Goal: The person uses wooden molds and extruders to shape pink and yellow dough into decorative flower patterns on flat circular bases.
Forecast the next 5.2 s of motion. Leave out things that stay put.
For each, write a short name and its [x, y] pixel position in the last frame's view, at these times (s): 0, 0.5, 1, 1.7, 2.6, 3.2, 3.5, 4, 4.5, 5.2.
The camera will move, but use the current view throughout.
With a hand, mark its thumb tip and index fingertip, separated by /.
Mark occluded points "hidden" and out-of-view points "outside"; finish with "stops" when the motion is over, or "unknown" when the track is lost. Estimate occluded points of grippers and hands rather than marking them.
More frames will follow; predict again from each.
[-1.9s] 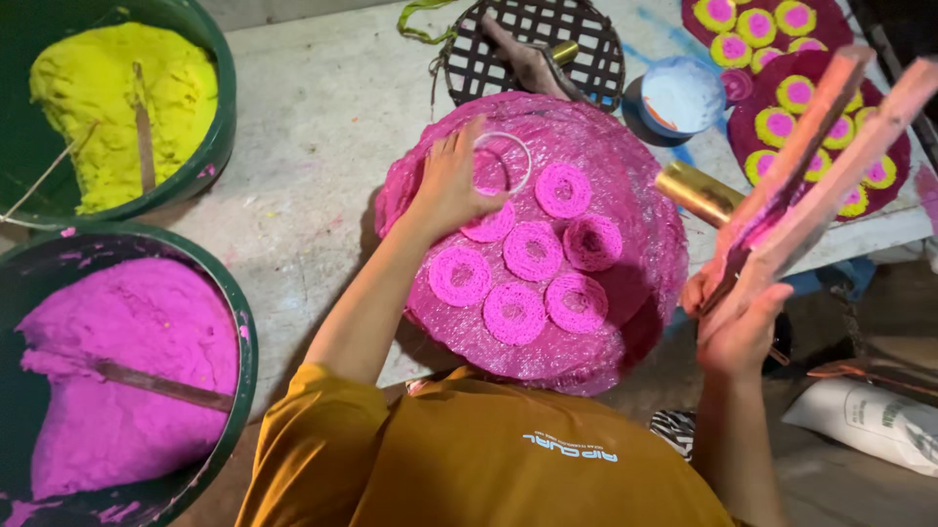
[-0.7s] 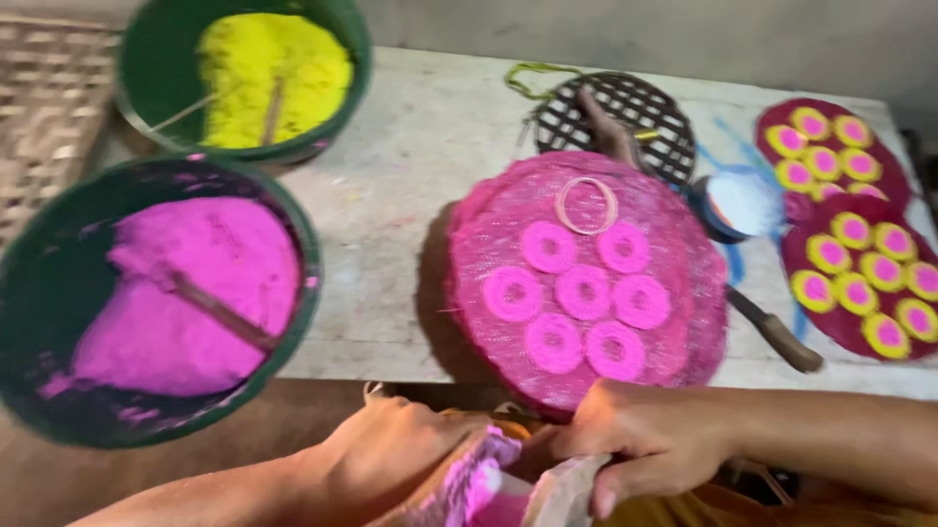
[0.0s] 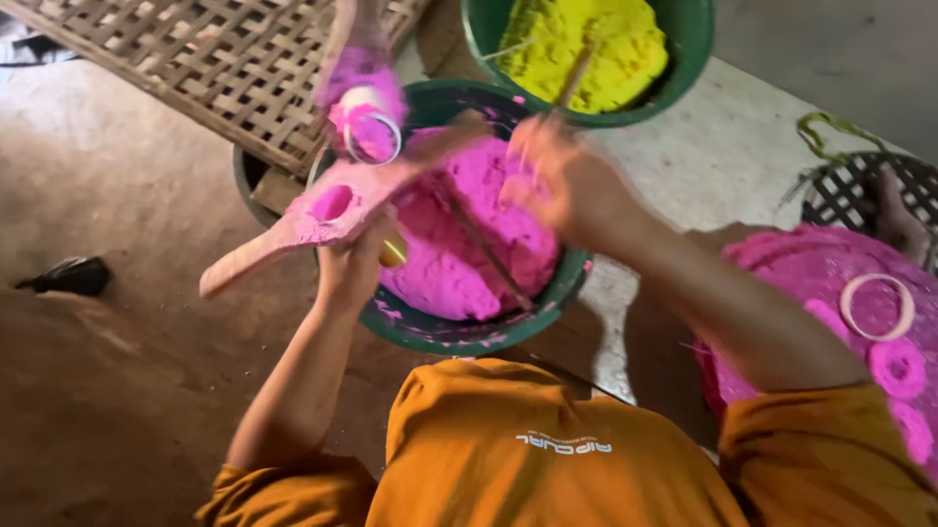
wooden extruder with pink dough: [349, 176] [301, 178] [305, 159] [450, 203] [404, 147] [559, 249] [617, 328] [820, 391] outside outside
wooden spatula with pink dough: [484, 249] [434, 163] [438, 268] [589, 215] [471, 210] [478, 234] stops
round pink mesh sheet with pink dough flowers: [872, 359] [872, 359] [872, 359] [872, 359] [872, 359] [872, 359] [872, 359] [872, 359] [807, 369] [904, 394]
stack of round pink mesh sheets: [835, 344] [835, 344] [835, 344] [835, 344] [835, 344] [835, 344] [835, 344] [835, 344] [793, 365] [863, 367]
left hand: [383, 217]/[386, 210] [336, 192]/[327, 181] [336, 178]/[330, 171] [473, 211]/[472, 176] [418, 161]/[378, 107] [526, 311]/[557, 276] [587, 359]/[585, 327] [806, 455]/[849, 425] [772, 235]/[758, 247] [746, 336]/[768, 267]
right hand: [503, 197]/[516, 156] [472, 183]/[472, 178] [458, 271]/[435, 257] [501, 226]/[496, 209] [493, 238]/[485, 205] [676, 191]/[688, 104] [721, 401]/[737, 366] [899, 521]/[858, 400] outside outside

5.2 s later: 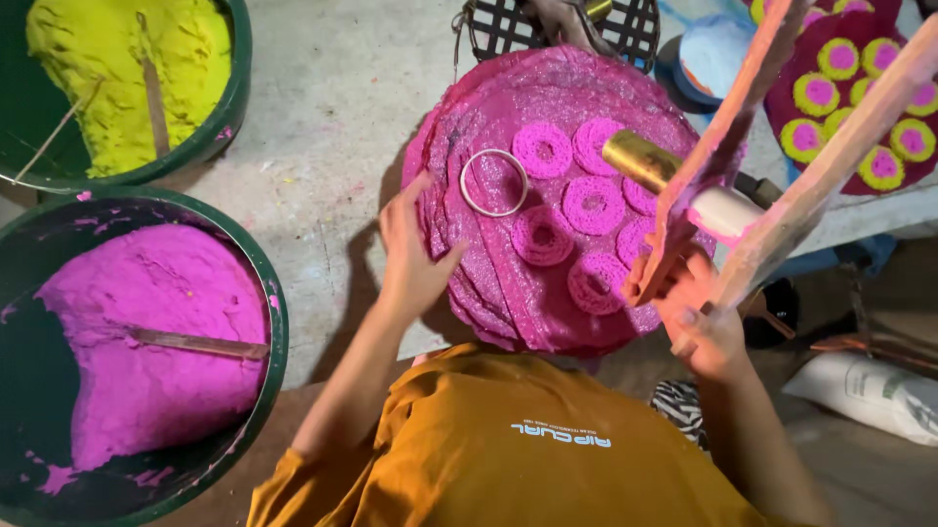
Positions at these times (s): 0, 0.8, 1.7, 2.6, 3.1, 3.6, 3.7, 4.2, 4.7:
wooden extruder with pink dough: [740, 212] [546, 237] [530, 147] [530, 120] [586, 98] [636, 107] [543, 74] [358, 105] [351, 119]
wooden extruder with yellow dough: [564, 21] [564, 21] [564, 21] [564, 21] [564, 21] [564, 21] [564, 21] [564, 21] [535, 36]
white ring mold: [494, 183] [494, 183] [494, 183] [494, 183] [481, 191] [424, 179] [364, 210] [338, 314] [344, 315]
round pink mesh sheet with pink dough flowers: [586, 205] [570, 215] stops
left hand: [464, 246]/[423, 184] [388, 107]/[501, 68] [406, 61]/[423, 57] [400, 27]/[468, 20] [464, 182]/[440, 124] [447, 223]/[385, 137] [396, 243]/[314, 168] [368, 333]/[304, 278] [368, 321]/[318, 281]
right hand: [683, 316]/[657, 243] [632, 253]/[564, 279] [580, 154]/[598, 212] [585, 139]/[588, 181] [630, 164]/[584, 163] [660, 194]/[601, 168] [569, 147]/[548, 141] [379, 129]/[390, 78] [528, 53]/[562, 31]

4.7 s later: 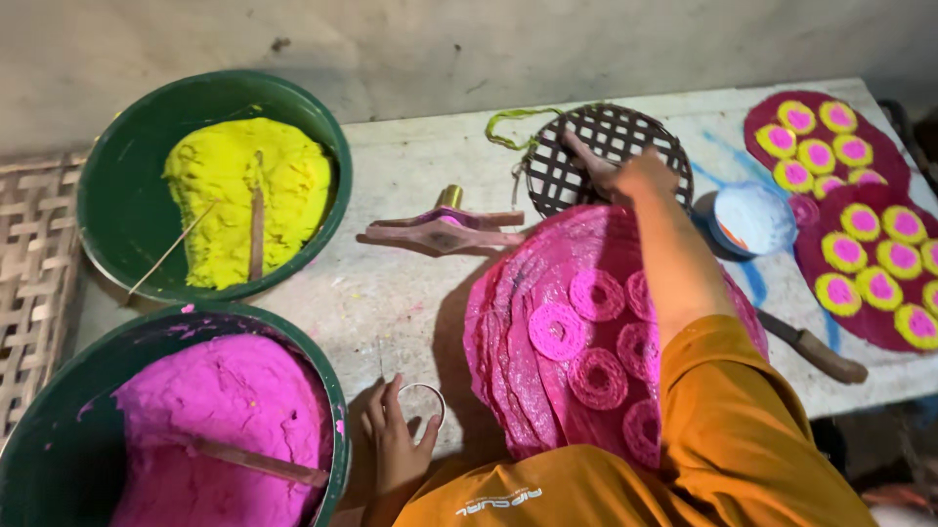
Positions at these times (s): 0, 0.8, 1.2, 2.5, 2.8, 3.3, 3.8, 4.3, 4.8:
wooden extruder with yellow dough: [604, 168] outside outside outside outside outside outside outside outside
wooden spatula with yellow dough: [256, 227] [256, 227] [256, 227] [256, 227] [256, 227] [287, 189] [263, 212] [233, 242] [209, 377]
thin wooden skewer: [170, 250] [170, 250] [170, 250] [176, 97] [302, 130] [310, 112] stops
left hand: [436, 418]/[397, 375] [509, 497]/[489, 471] outside [130, 464]/[127, 443] [123, 478]/[116, 453] [98, 490]/[87, 468] [90, 493]/[74, 473] outside [211, 407]/[145, 378]
right hand: [598, 184]/[630, 168] [563, 460]/[524, 411] outside [189, 127]/[189, 138] [281, 135]/[302, 143] [253, 147]/[287, 158] [221, 199]/[228, 200] [256, 238]/[244, 234] [255, 373]/[252, 371]

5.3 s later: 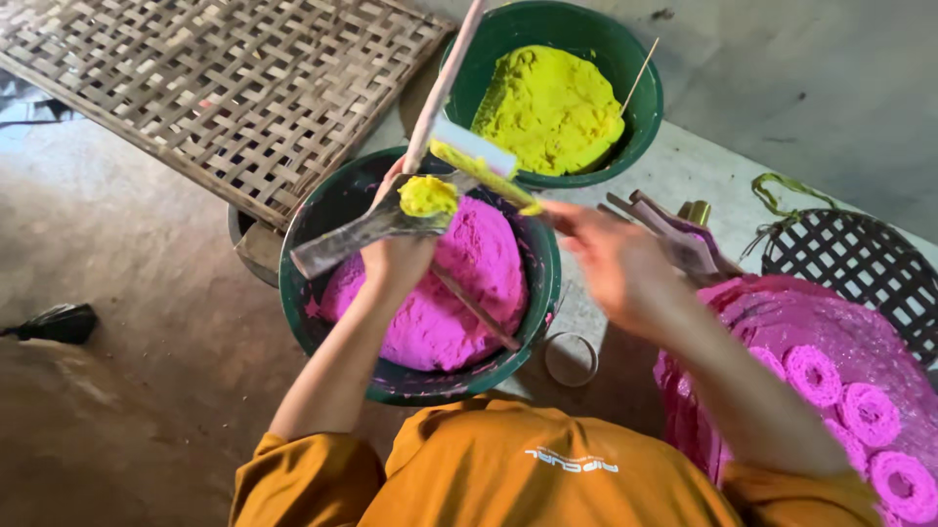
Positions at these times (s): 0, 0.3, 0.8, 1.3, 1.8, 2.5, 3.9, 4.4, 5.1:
wooden extruder with yellow dough: [425, 190] [418, 169] [451, 208] [422, 223] [462, 227] [347, 114] outside [932, 440] outside
wooden spatula with yellow dough: [520, 196] [499, 244] [531, 239] [539, 243] [552, 241] [531, 195] [583, 149] stops
left hand: [449, 198]/[415, 154] [441, 192]/[399, 138] [466, 245]/[421, 154] [451, 247]/[441, 212] [473, 256]/[463, 204] [375, 150]/[368, 121] [877, 410]/outside [869, 294]/[881, 306] [893, 243]/[919, 262]
right hand: [564, 240]/[548, 199] [526, 275]/[508, 235] [561, 252]/[537, 237] [584, 267]/[567, 244] [514, 258]/[510, 242] [543, 223]/[527, 209] outside outside outside/[935, 513]

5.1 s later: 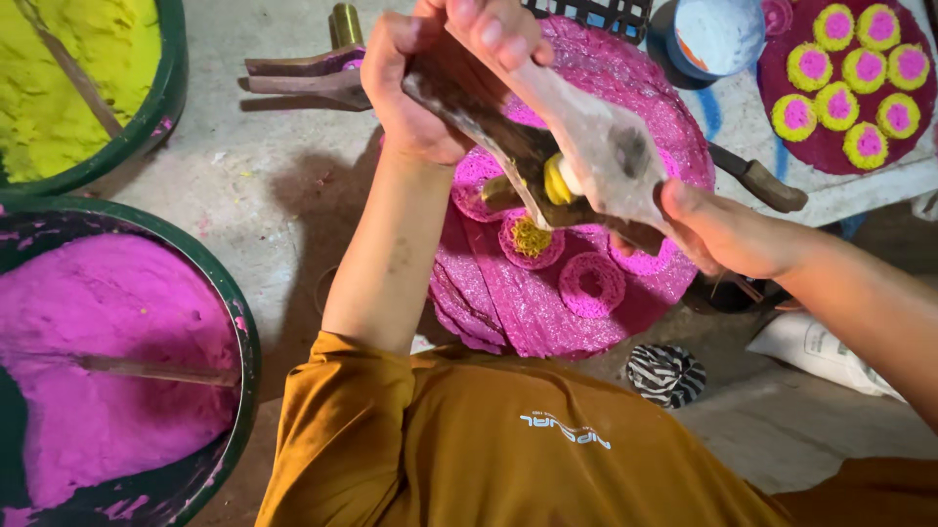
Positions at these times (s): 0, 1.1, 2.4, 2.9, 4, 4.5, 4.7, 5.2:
wooden extruder with yellow dough: [579, 161] [575, 111] [638, 171] [669, 243] [704, 203] [726, 169] [716, 149] [681, 125]
left hand: [417, 29]/[458, 35] outside [543, 53]/[560, 69] [575, 123]/[592, 136] [619, 87]/[633, 109] [636, 24]/[657, 56] [634, 15]/[652, 41] outside/[620, 25]
right hand: [666, 184]/[639, 246] [651, 123]/[629, 190] [685, 205]/[665, 243] [738, 277]/[715, 335] [758, 239]/[744, 240] [781, 202]/[747, 238] [776, 183]/[757, 201] [733, 154]/[719, 173]

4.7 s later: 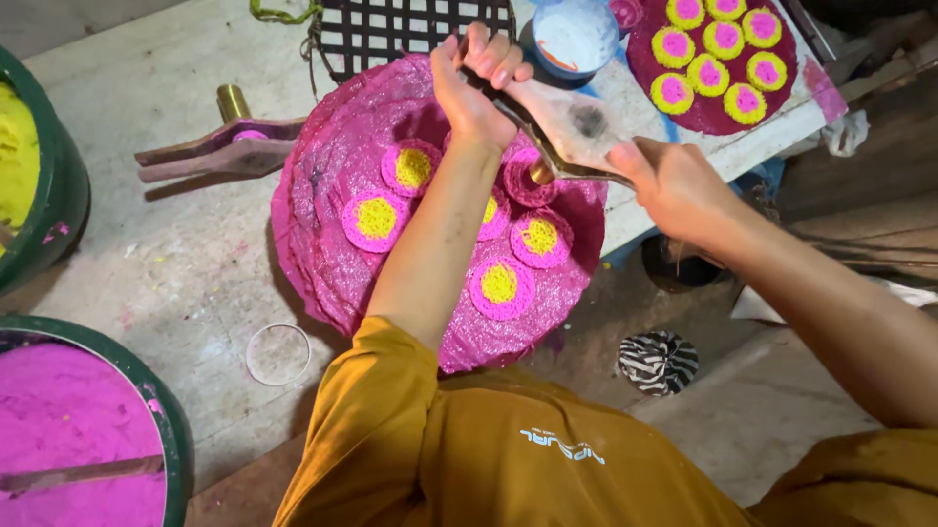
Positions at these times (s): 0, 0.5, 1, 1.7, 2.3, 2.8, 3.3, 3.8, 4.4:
wooden extruder with yellow dough: [569, 132] [534, 119] [487, 105] [430, 47] [209, 286] [191, 314] stops
blue tub with white top: [570, 41] [570, 41] [570, 41] [570, 41] [570, 41] [570, 41] [580, 39] [473, 19] [459, 28]
left hand: [450, 31]/[473, 50] [408, 15]/[441, 42] [389, 10]/[403, 44] [144, 25]/[190, 34] outside [225, 473]/[216, 464] [382, 350]/[375, 347] [456, 344]/[414, 333] [427, 335]/[401, 333]
right hand: [619, 150]/[622, 170] [576, 133]/[583, 152] [521, 121]/[521, 112] [487, 112]/[462, 113] [237, 348]/[252, 315] [294, 289]/[275, 252] [601, 61]/[600, 34] [520, 16]/outside [479, 108]/[482, 105]

